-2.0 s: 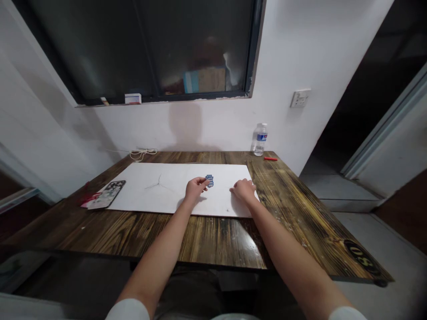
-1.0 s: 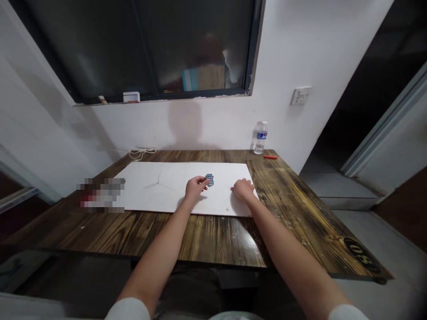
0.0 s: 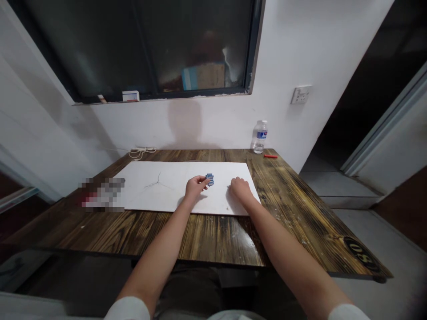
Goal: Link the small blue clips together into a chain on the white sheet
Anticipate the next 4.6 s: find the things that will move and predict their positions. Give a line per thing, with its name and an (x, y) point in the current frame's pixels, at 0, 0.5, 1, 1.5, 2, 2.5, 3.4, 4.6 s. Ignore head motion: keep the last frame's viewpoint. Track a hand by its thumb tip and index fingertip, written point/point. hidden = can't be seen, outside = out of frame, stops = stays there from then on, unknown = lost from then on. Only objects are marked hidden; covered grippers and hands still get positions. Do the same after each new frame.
small blue patterned piece: (229, 186) (226, 183) (223, 180) (215, 179) hidden hidden hidden hidden
right hand: (235, 186)/(234, 185) (233, 186)/(232, 184) (224, 181)/(222, 181) (219, 181)/(215, 180) (218, 181)/(212, 179) (218, 183)/(209, 179) (212, 188)/(212, 184) (211, 190)/(212, 171)

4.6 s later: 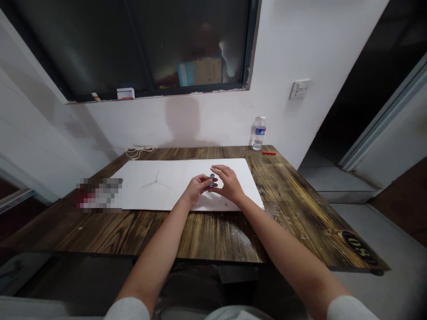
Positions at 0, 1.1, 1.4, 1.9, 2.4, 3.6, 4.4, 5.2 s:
right hand: (210, 188)/(210, 169) (211, 185)/(209, 173) (210, 186)/(208, 173) (211, 182)/(212, 172) (210, 184)/(210, 174) (212, 181)/(212, 180) (215, 178)/(214, 173) (213, 179)/(214, 177)

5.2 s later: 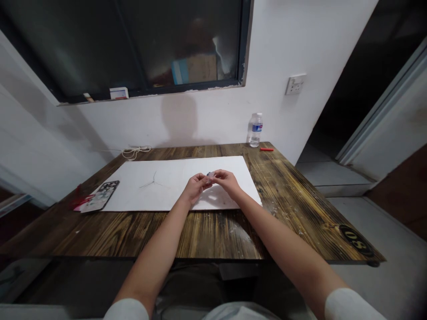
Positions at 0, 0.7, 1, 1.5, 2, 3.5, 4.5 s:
bunch of small blue patterned pieces: (210, 177) (215, 179) (216, 182) (217, 186) (216, 187) (214, 184) (208, 185)
left hand: (209, 178)/(206, 180) (211, 183)/(210, 180) (212, 182)/(212, 183) (210, 181)/(210, 184) (206, 184)/(209, 183) (219, 198)/(221, 189) (218, 184)/(219, 179)
right hand: (211, 178)/(212, 176) (215, 178)/(215, 175) (216, 180)/(217, 176) (222, 175)/(221, 175) (223, 186)/(222, 189) (232, 178)/(226, 180) (232, 178)/(226, 180)

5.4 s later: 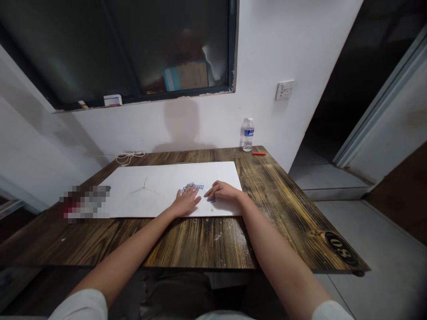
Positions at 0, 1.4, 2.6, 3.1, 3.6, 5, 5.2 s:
bunch of small blue patterned pieces: (194, 188) (201, 191) (206, 196) (208, 194) (204, 196) (214, 188) (217, 190)
left hand: (200, 198)/(199, 189) (217, 206)/(221, 196) (205, 192)/(204, 191) (206, 199)/(208, 193) (212, 194)/(212, 184) (221, 205)/(223, 192) (211, 201)/(214, 201)
right hand: (214, 195)/(208, 201) (229, 178)/(223, 179) (228, 178)/(223, 180) (217, 188)/(209, 188) (217, 188)/(212, 193) (218, 198)/(220, 189) (218, 185)/(224, 183)

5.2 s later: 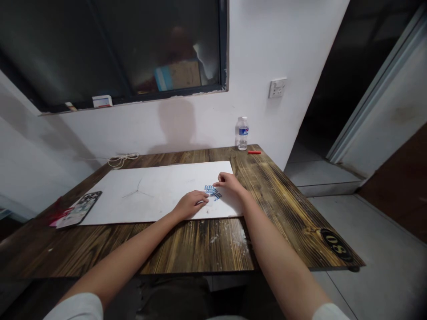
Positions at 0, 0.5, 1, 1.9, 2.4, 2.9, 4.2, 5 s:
bunch of small blue patterned pieces: (212, 191) (209, 192) (205, 199) (208, 186) (204, 195) (205, 196) (202, 195) (202, 194)
left hand: (207, 203)/(210, 202) (200, 198)/(198, 186) (209, 210)/(213, 208) (217, 198)/(219, 186) (197, 207)/(202, 195) (207, 206)/(203, 189) (201, 212)/(205, 199) (202, 213)/(206, 204)
right hand: (213, 186)/(220, 183) (216, 193)/(216, 190) (222, 170)/(226, 179) (217, 178)/(218, 184) (217, 178)/(219, 184) (210, 198)/(213, 189) (206, 199)/(199, 197) (210, 204)/(207, 190)

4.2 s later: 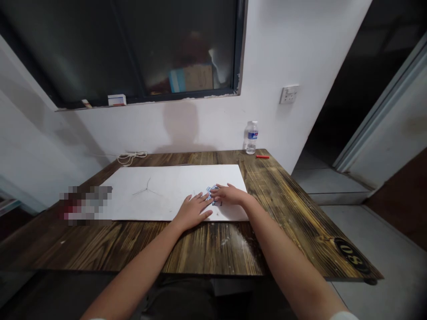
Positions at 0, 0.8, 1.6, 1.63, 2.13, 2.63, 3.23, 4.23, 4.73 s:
small blue patterned piece: hidden hidden hidden hidden (216, 202) (215, 210) (214, 220) (213, 215) (212, 216)
left hand: (211, 212)/(215, 199) (213, 213)/(217, 204) (212, 213)/(215, 206) (212, 214)/(216, 206) (206, 206)/(206, 206) stops
right hand: (216, 199)/(209, 197) (221, 205)/(217, 191) (217, 203)/(212, 198) (217, 203)/(212, 198) (213, 212)/(211, 195) unknown

